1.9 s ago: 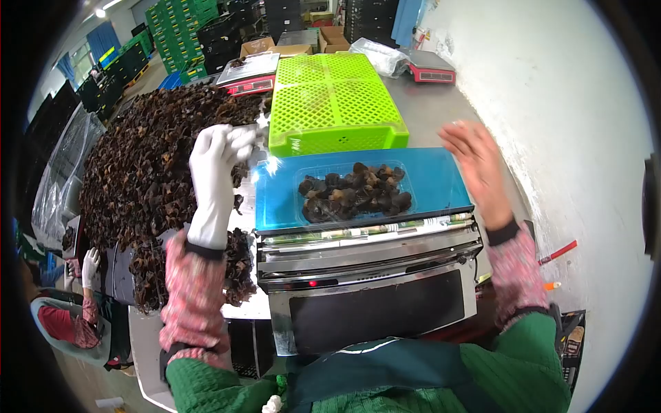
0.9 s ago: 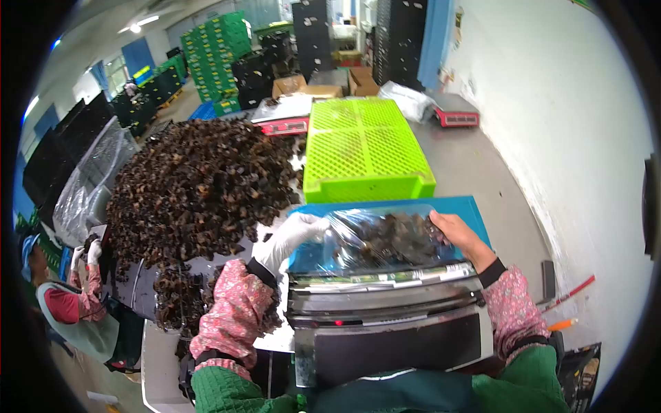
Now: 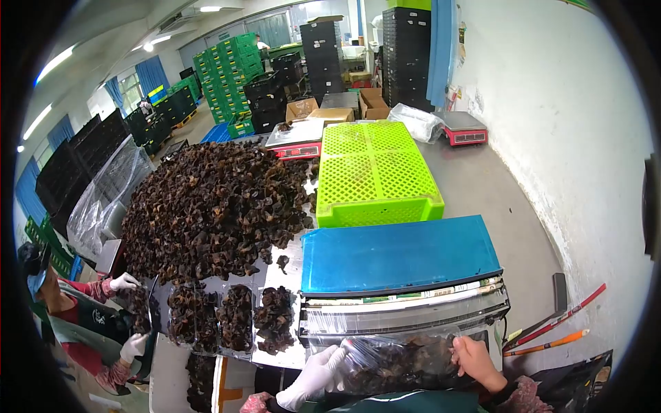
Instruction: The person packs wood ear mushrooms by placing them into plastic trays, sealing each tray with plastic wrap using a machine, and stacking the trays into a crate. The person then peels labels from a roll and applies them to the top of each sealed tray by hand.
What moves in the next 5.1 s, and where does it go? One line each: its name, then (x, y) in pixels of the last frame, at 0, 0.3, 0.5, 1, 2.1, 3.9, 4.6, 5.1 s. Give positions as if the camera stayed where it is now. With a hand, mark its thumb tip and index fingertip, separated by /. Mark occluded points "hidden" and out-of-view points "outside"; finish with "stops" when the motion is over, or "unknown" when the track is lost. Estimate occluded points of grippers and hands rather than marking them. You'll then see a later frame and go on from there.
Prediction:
clear tray of wood ear mushrooms: (398, 364) (398, 368) (397, 370) (395, 393) outside hidden hidden hidden
clear plastic wrap: (398, 353) (398, 356) (397, 361) (396, 389) outside hidden hidden hidden
left hand: (344, 350)/(348, 362) (347, 352)/(352, 366) (345, 357)/(352, 367) (327, 385)/(337, 391) (319, 391)/(328, 399) unknown
right hand: (457, 340)/(455, 354) (456, 341)/(453, 355) (453, 347)/(452, 361) (469, 367)/(474, 363) outside unknown

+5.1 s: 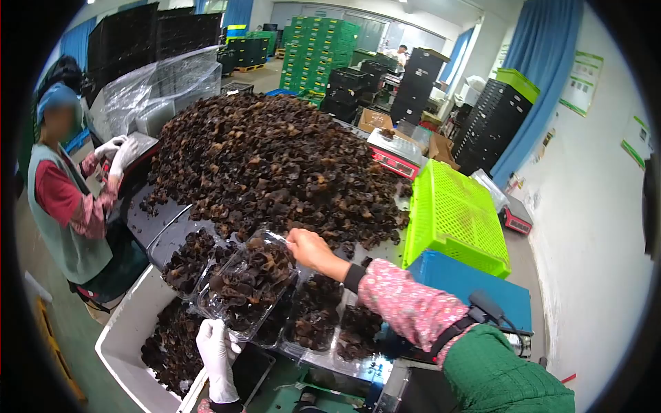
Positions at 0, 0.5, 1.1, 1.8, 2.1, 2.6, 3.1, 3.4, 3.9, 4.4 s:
clear tray of wood ear mushrooms: (249, 282) (483, 302) (488, 302) (489, 303) (489, 303) (489, 303) (490, 302) (491, 301) (489, 359) (460, 393)
clear plastic wrap: hidden hidden hidden (488, 340) (500, 328) (483, 300) (492, 302) (492, 302) (497, 353) (470, 387)
left hand: (220, 319)/(225, 329) (445, 307)/(439, 319) (463, 289)/(450, 290) (437, 331)/(451, 327) (462, 305)/(460, 309) (467, 276)/(463, 268) (476, 276)/(471, 278) (467, 280)/(461, 273) (476, 335)/(469, 349) (443, 373)/(441, 382)
right hand: (290, 245)/(293, 242) (512, 299)/(510, 299) (512, 315)/(511, 316) (523, 344)/(518, 337) (537, 330)/(531, 334) (517, 284)/(511, 283) (519, 288)/(511, 297) (524, 296)/(515, 306) (527, 348)/(518, 360) (501, 378)/(493, 390)

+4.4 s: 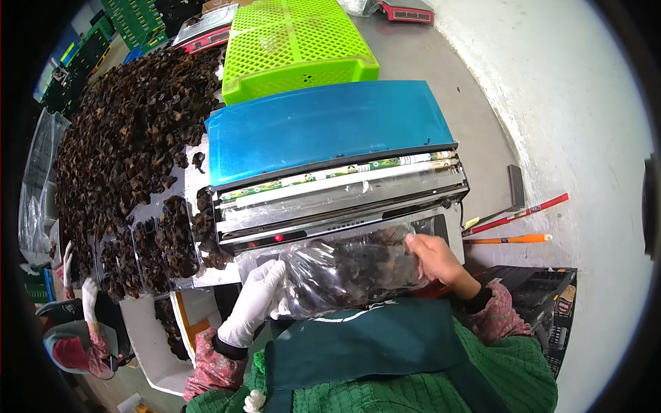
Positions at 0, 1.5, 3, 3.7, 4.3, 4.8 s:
clear tray of wood ear mushrooms: (349, 272) (330, 358) hidden hidden hidden hidden
clear tray of wood ear mushrooms: (176, 237) (176, 237) (176, 237) (176, 237) (168, 243) (237, 161)
clear plastic wrap: (347, 266) (327, 359) hidden hidden hidden hidden
left hand: (280, 263)/(289, 274) (314, 322)/(328, 325) (364, 344)/(374, 347) (177, 304)/(187, 302) (174, 283)/(184, 289) (181, 201)/(190, 220)
right hand: (411, 236)/(410, 253) (356, 359)/(374, 353) (562, 347)/(559, 345) (154, 199)/(159, 195) (159, 188)/(163, 181) (304, 104)/(312, 112)

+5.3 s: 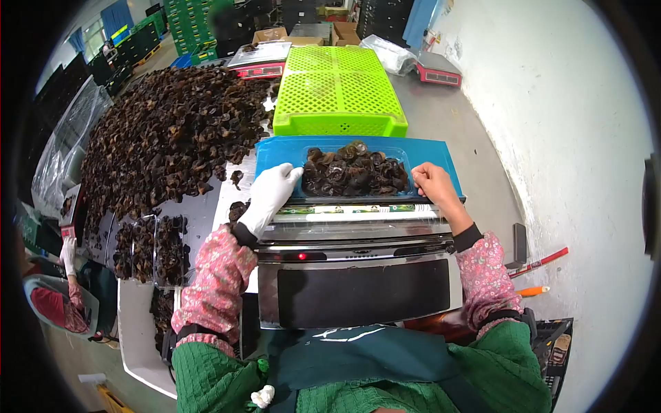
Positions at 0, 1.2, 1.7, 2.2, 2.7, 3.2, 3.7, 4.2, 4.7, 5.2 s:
wood ear mushroom piece: hidden (349, 155) (350, 141) (298, 247) (262, 280) (146, 316) hidden hidden hidden hidden
wood ear mushroom piece: hidden hidden hidden hidden hidden hidden hidden hidden (215, 167) (346, 133)
left hand: (300, 169)/(290, 178) (249, 200)/(256, 202) (279, 190)/(279, 173) (290, 248)/(304, 245) (258, 284)/(267, 282) (142, 327)/(151, 322) (158, 202)/(160, 206) (175, 184)/(170, 185) (193, 169)/(196, 168) (334, 132)/(333, 128)
right hand: (416, 173)/(416, 176) (356, 157)/(358, 153) (365, 140)/(370, 141) (300, 227)/(303, 228) (265, 273)/(267, 271) (251, 287)/(255, 280) (267, 268)/(281, 275) (290, 267)/(297, 277) (282, 289)/(293, 291) (353, 313)/(362, 314)

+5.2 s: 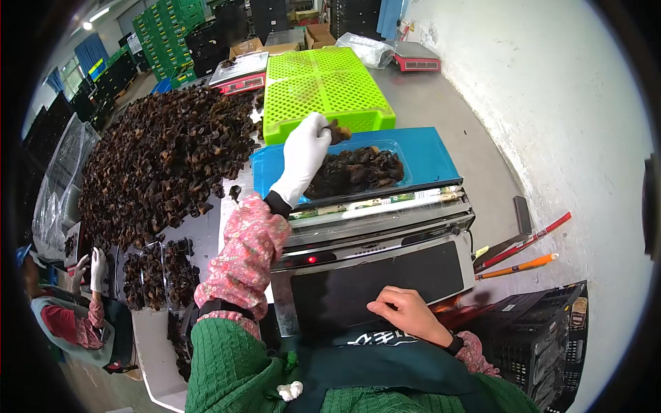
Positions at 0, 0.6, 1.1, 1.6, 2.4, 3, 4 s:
clear plastic wrap: hidden hidden (343, 219) (342, 221) (343, 159) (344, 152) (346, 167)
wood ear mushroom piece: (337, 132) (356, 155) (356, 155) (356, 155) (356, 155) hidden hidden
left hand: (325, 132)/(324, 129) (276, 176)/(289, 168) (257, 250)/(271, 232) (266, 234)/(277, 225) (306, 150)/(304, 149) (297, 162)/(296, 158) (297, 148)/(293, 150)
right hand: (370, 306)/(380, 307) (407, 267)/(413, 271) (443, 200)/(427, 193) (421, 199)/(419, 197) (387, 131)/(385, 134) (400, 136)/(398, 136) (390, 138)/(400, 151)

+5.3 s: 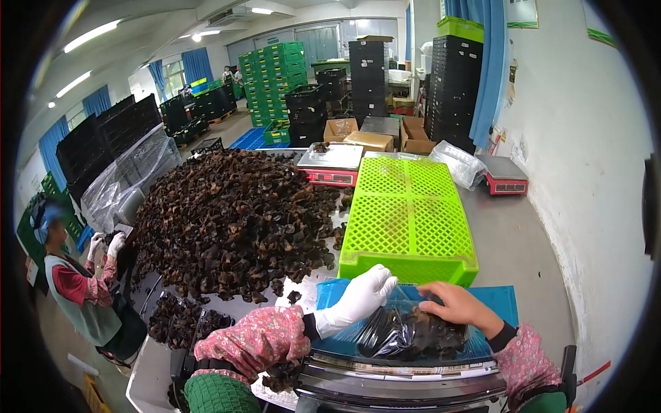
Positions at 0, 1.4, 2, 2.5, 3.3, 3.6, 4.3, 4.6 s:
clear tray of wood ear mushrooms: (411, 331) (427, 331) (419, 339) stops
clear plastic wrap: (408, 325) (430, 328) (428, 334) (431, 331) stops
left hand: (394, 279)/(390, 287) (391, 275)/(393, 296) (451, 304)/(445, 303) (460, 299)/(457, 301) (465, 308)/(467, 313) (466, 305)/(466, 310) (467, 289)/(465, 295) (468, 286)/(466, 280)
right hand: (420, 304)/(420, 298) (477, 312)/(478, 327) (487, 319)/(487, 317) (491, 311)/(489, 316) (480, 299)/(479, 304) (478, 297)/(474, 300) (480, 294)/(477, 300) (473, 297)/(473, 300)

